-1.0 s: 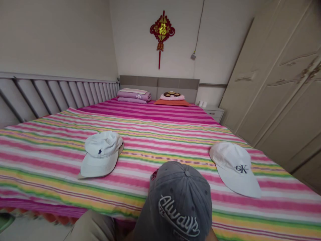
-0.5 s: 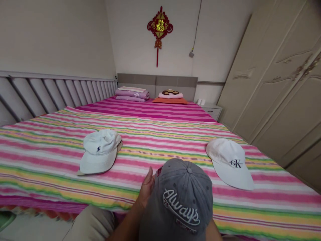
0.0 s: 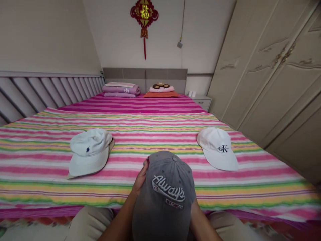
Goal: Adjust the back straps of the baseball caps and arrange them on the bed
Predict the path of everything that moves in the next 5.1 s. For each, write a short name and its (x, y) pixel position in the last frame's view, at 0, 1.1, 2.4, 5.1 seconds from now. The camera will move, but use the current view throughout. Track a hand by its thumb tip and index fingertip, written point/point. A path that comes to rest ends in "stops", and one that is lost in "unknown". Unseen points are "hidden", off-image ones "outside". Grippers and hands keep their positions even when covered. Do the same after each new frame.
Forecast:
gray Always baseball cap: (166, 194) (188, 160) (191, 148) (189, 152)
left hand: (150, 161)/(158, 154) (169, 146)/(176, 146) (177, 138)/(182, 139) (74, 173)/(72, 173)
right hand: (175, 174)/(165, 177) (197, 147)/(196, 144) (203, 145)/(201, 141) unknown

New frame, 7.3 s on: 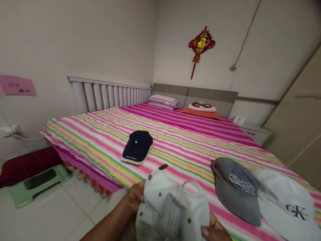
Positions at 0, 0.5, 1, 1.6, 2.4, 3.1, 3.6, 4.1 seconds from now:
white polo-logo baseball cap: (173, 209) (169, 226) (166, 234) (169, 238) outside outside outside outside
left hand: (146, 199)/(157, 187) (157, 192)/(164, 186) (166, 199)/(172, 189) (174, 203)/(178, 190) (177, 201)/(178, 193) (175, 194)/(178, 191) (175, 197)/(178, 193) (179, 206)/(181, 195)

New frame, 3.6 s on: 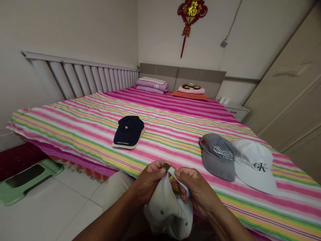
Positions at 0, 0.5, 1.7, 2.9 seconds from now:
white polo-logo baseball cap: (169, 207) (169, 211) (167, 209) (165, 214)
left hand: (166, 171)/(169, 167) (170, 178)/(172, 169) (169, 179)/(170, 172) (171, 181)/(172, 184)
right hand: (175, 169)/(176, 184) (174, 175)/(177, 184) (174, 175)/(177, 183) (172, 179)/(176, 175)

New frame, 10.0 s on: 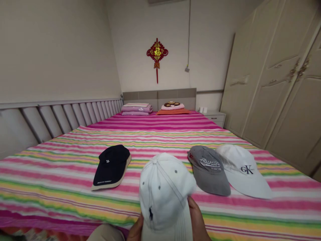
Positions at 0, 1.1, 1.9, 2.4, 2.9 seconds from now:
white polo-logo baseball cap: (166, 197) (168, 186) (175, 162) (177, 166) (177, 166)
left hand: (147, 213)/(159, 205) (156, 188)/(158, 178) (169, 162)/(167, 157) (171, 168)/(168, 164) (162, 156)/(161, 158)

